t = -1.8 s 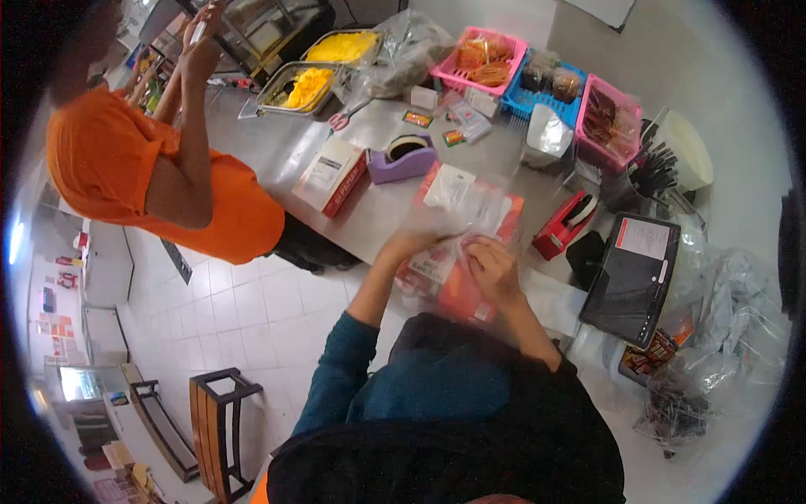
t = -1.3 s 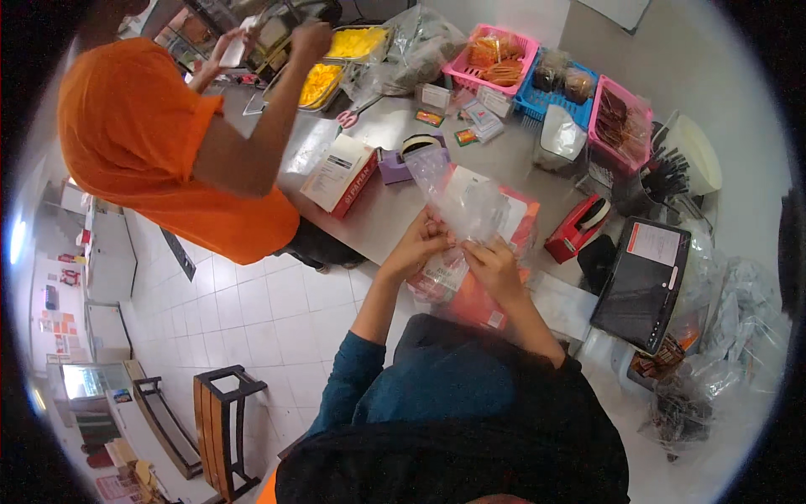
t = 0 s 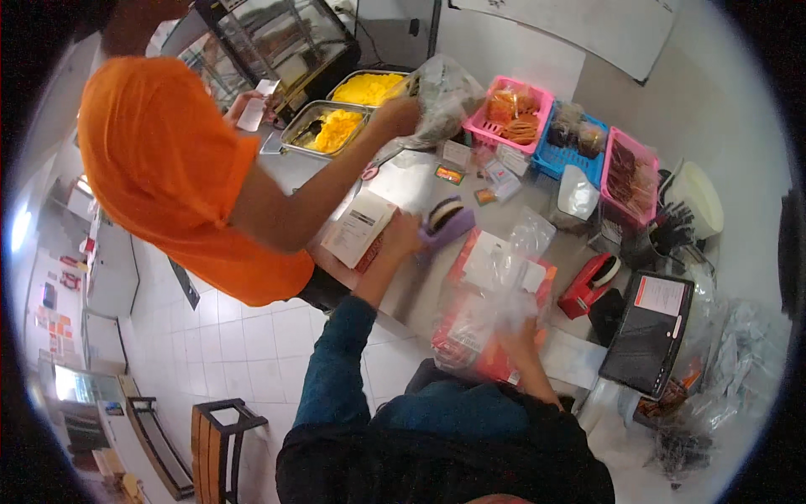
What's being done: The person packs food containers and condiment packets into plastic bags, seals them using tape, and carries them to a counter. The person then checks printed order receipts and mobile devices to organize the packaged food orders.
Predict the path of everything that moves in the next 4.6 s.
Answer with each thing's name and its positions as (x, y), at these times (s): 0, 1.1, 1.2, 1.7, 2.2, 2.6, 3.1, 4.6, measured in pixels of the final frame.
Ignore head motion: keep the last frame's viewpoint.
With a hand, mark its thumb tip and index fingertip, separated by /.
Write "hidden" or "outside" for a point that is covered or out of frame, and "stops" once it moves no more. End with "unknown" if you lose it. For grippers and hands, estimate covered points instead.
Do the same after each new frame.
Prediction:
clear bag of red food boxes: (494, 306) (492, 305) (489, 305) (483, 351) (376, 496) outside outside outside
purple tape dispenser: (445, 223) (442, 250) (440, 250) (445, 258) stops
left hand: (424, 238)/(417, 218) (430, 284)/(415, 270) (424, 282)/(414, 271) (416, 277)/(407, 272) (447, 423)/(469, 403) outside outside outside
right hand: (488, 315)/(505, 290) (493, 323)/(508, 301) (489, 323)/(506, 301) (486, 366)/(502, 352) (361, 485)/(383, 483) outside outside unknown

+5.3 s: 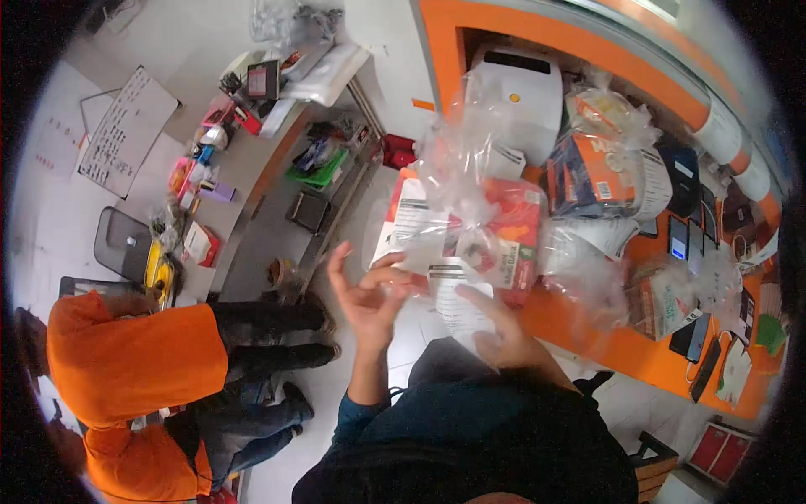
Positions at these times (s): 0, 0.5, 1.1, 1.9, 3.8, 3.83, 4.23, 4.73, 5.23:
printed order receipt: (462, 302) (411, 288) (395, 267) (409, 249) (405, 248) (405, 248) hidden hidden hidden
white and red food box: (200, 244) (200, 244) (200, 244) (200, 244) (200, 244) (200, 244) (200, 244) (202, 235) (240, 155)
left hand: (409, 280)/(348, 238) (374, 226)/(334, 194) (393, 210)/(345, 170) (381, 317)/(348, 281) (335, 323)/(321, 311) (331, 312)/(318, 300) (242, 226)/(222, 225) (201, 230)/(184, 240) (246, 150)/(232, 155)
right hand: (482, 333)/(464, 287) (437, 322)/(414, 276) (412, 318)/(402, 300) (414, 317)/(402, 298) (540, 416)/(545, 398) (504, 417)/(503, 399) (285, 241)/(281, 241) (310, 129)/(310, 131) (329, 74)/(327, 72)

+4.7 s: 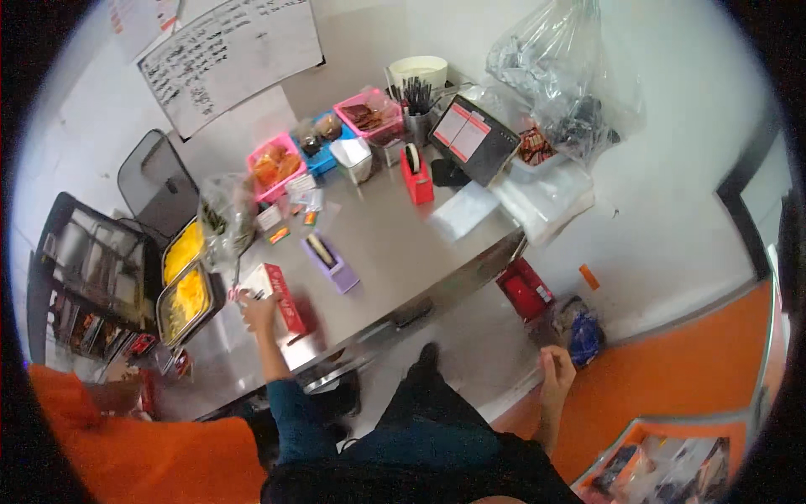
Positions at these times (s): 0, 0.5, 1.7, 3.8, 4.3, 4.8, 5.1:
white and red food box: (273, 302) (390, 239) (363, 217) stops
clear plastic bag: hidden (549, 199) (611, 181) (611, 195) (607, 192) (550, 186) (473, 199)
left hand: (276, 298)/(243, 291) (400, 235)/(372, 221) (590, 197)/(590, 181) (488, 160)/(479, 147) (442, 142)/(420, 140) (462, 164)/(458, 161) (454, 219)/(440, 200)
right hand: (547, 349)/(543, 348) (548, 199)/(547, 194) (627, 177)/(623, 162) (674, 183)/(673, 172) (690, 193)/(673, 171) (616, 145)/(613, 148) (486, 177)/(491, 162)

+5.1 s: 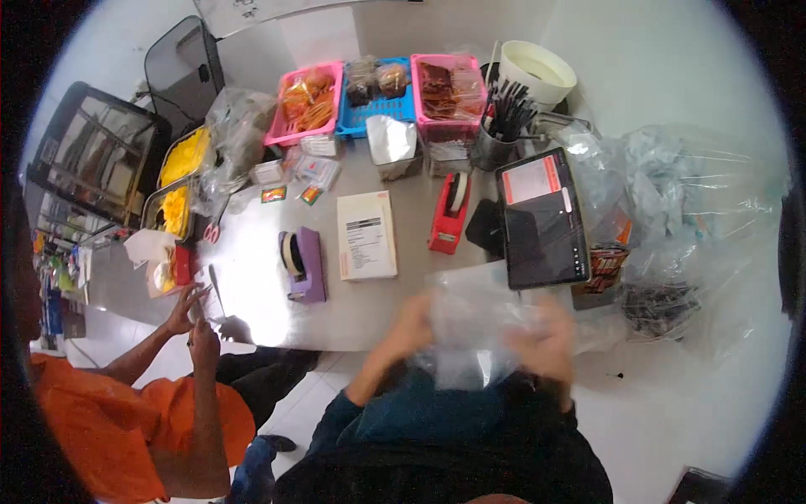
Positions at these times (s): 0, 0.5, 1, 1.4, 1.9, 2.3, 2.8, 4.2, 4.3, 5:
white and red food box: (366, 234) (366, 234) (366, 234) (366, 234) (366, 234) (366, 234) (366, 234) (424, 239) (428, 260) (377, 273)
clear plastic bag: (479, 325) (442, 296) (372, 355) (388, 322) (365, 351) (398, 313) (403, 308) (384, 325) (370, 328) (380, 267)
left hand: (446, 323)/(446, 291) (392, 322)/(385, 301) (324, 401)/(315, 377) (341, 343)/(343, 338) (304, 369)/(304, 359) (410, 343)/(407, 322) (413, 309)/(403, 294) (446, 296)/(403, 254) (445, 316)/(410, 277) (408, 283)/(385, 253)
right hand: (505, 327)/(526, 315) (418, 340)/(414, 321) (431, 333)/(413, 307) (376, 306)/(357, 267) (414, 344)/(385, 328) (425, 259)/(393, 242) (408, 113)/(404, 104) (448, 250)/(426, 227) (431, 261)/(408, 236) (384, 251)/(367, 232)

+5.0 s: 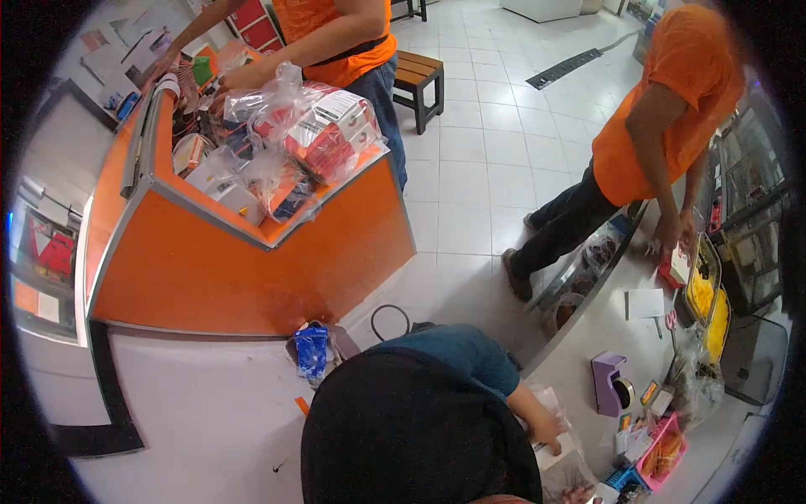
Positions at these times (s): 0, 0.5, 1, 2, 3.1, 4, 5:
white and red food box: (552, 435) (546, 429) (562, 442) (566, 450) (531, 412) (533, 431) (547, 417)
clear plastic bag: (560, 454) (539, 432) (543, 435) (553, 446) (519, 422) (555, 394) (504, 405)
left hand: (529, 452)/(556, 452) (508, 402)/(521, 402) (592, 436)/(590, 427) (521, 424)/(534, 411) (545, 448)/(584, 448) (578, 425)/(588, 431) (548, 425)/(553, 424)
right hand: (573, 478)/(590, 477) (519, 438)/(557, 421) (537, 474)/(564, 465) outside (546, 416)/(549, 426) (543, 489)/(552, 478) outside

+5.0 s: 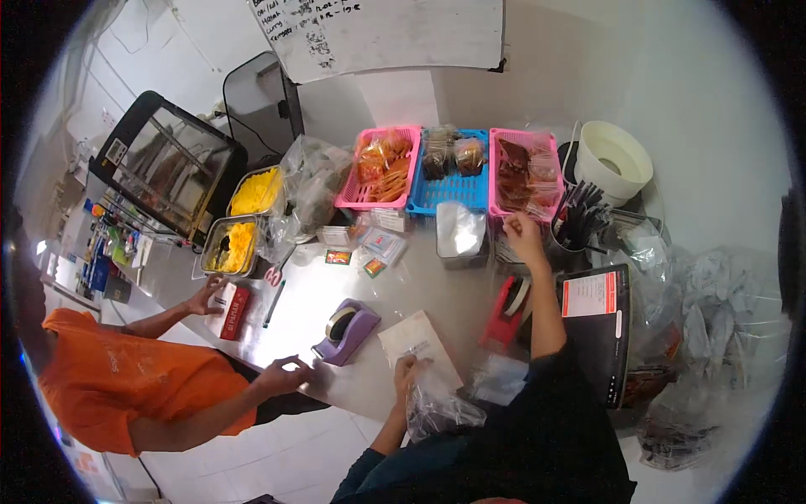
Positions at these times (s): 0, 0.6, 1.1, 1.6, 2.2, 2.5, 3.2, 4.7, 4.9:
white and red food box: (419, 353) (436, 353) (435, 361) (434, 363) (430, 361) (433, 355) (415, 356) outside outside
clear plastic bag: (435, 401) (451, 395) (450, 347) (446, 343) (442, 342) (447, 339) (425, 336) outside outside
left hand: (420, 364)/(418, 354) (430, 362)/(417, 352) (436, 354)/(428, 343) (422, 356)/(419, 342) (422, 364)/(415, 352) (455, 410)/(453, 403) (482, 328)/(476, 326) outside outside
right hand: (506, 227)/(506, 222) (441, 336)/(444, 329) (443, 369)/(440, 365) (440, 366)/(439, 360) (436, 368)/(435, 364) (464, 364)/(469, 364) (529, 391)/(536, 399) outside outside

